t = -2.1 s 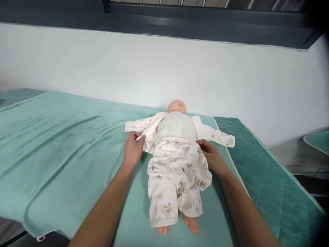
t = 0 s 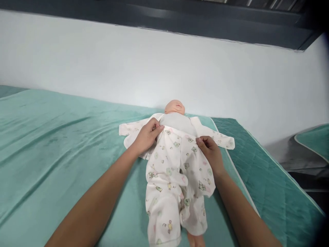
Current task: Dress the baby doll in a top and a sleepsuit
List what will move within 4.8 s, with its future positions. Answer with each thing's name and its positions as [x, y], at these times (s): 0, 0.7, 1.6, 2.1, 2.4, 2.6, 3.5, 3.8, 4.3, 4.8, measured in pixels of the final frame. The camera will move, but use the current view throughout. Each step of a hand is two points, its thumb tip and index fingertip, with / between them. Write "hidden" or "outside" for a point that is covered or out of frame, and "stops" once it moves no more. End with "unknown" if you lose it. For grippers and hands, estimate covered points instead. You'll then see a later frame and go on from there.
left hand: [163, 126]/[158, 131] [160, 136]/[158, 139] [157, 150]/[159, 142] [159, 136]/[155, 135] [164, 142]/[166, 139] [165, 141]/[167, 134] [160, 144]/[166, 133] [159, 145]/[166, 137] [159, 140]/[165, 136] [158, 130]/[158, 132]
right hand: [198, 138]/[198, 143] [198, 145]/[198, 142] [194, 151]/[196, 146] [196, 147]/[195, 143] [193, 150]/[191, 143] [193, 148]/[191, 140] [197, 141]/[193, 139] [196, 142]/[193, 139] [198, 142]/[195, 140] [201, 139]/[200, 138]

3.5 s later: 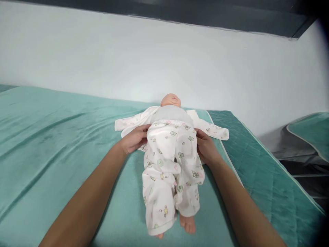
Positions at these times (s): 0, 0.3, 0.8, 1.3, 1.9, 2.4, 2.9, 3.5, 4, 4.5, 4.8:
white printed baby trousers: [173, 169] [172, 170] [173, 170] [172, 170] [172, 171] [172, 172] [170, 170] [171, 164] [171, 160] [171, 159] [171, 158]
left hand: [155, 137]/[161, 127] [154, 138]/[161, 130] [154, 134]/[160, 130] [152, 124]/[153, 126] [159, 125]/[161, 125] [162, 129]/[162, 128] [161, 121]/[160, 121] [163, 115]/[161, 116] [159, 114]/[159, 113] [160, 110]/[159, 110] [160, 111]/[160, 112]
right hand: [191, 133]/[187, 131] [190, 134]/[187, 132] [192, 134]/[190, 133] [194, 131]/[194, 131] [190, 132]/[191, 130] [188, 134]/[189, 130] [184, 134]/[183, 130] [184, 120]/[184, 120] [182, 118]/[185, 122] [179, 110]/[183, 116] [178, 112]/[180, 116]

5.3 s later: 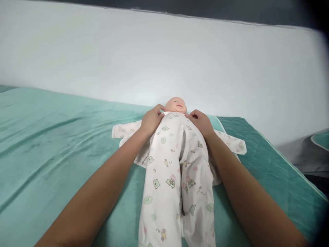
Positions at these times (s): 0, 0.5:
left hand: [163, 114]/[166, 113] [159, 128]/[165, 120]
right hand: [187, 115]/[190, 119] [197, 135]/[192, 125]

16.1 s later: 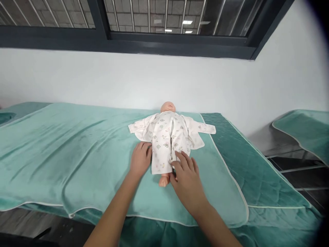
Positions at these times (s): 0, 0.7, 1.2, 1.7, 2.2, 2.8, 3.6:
left hand: [151, 148]/[153, 146] [151, 181]/[153, 181] [171, 172]/[176, 168] [176, 167]/[177, 169] [172, 181]/[177, 181] [159, 140]/[162, 141] [161, 141]/[161, 140]
right hand: [174, 172]/[171, 166] [175, 179]/[172, 178] [188, 175]/[185, 167] [188, 175]/[190, 178] [195, 187]/[194, 188] [184, 145]/[181, 144] [180, 149]/[176, 139]

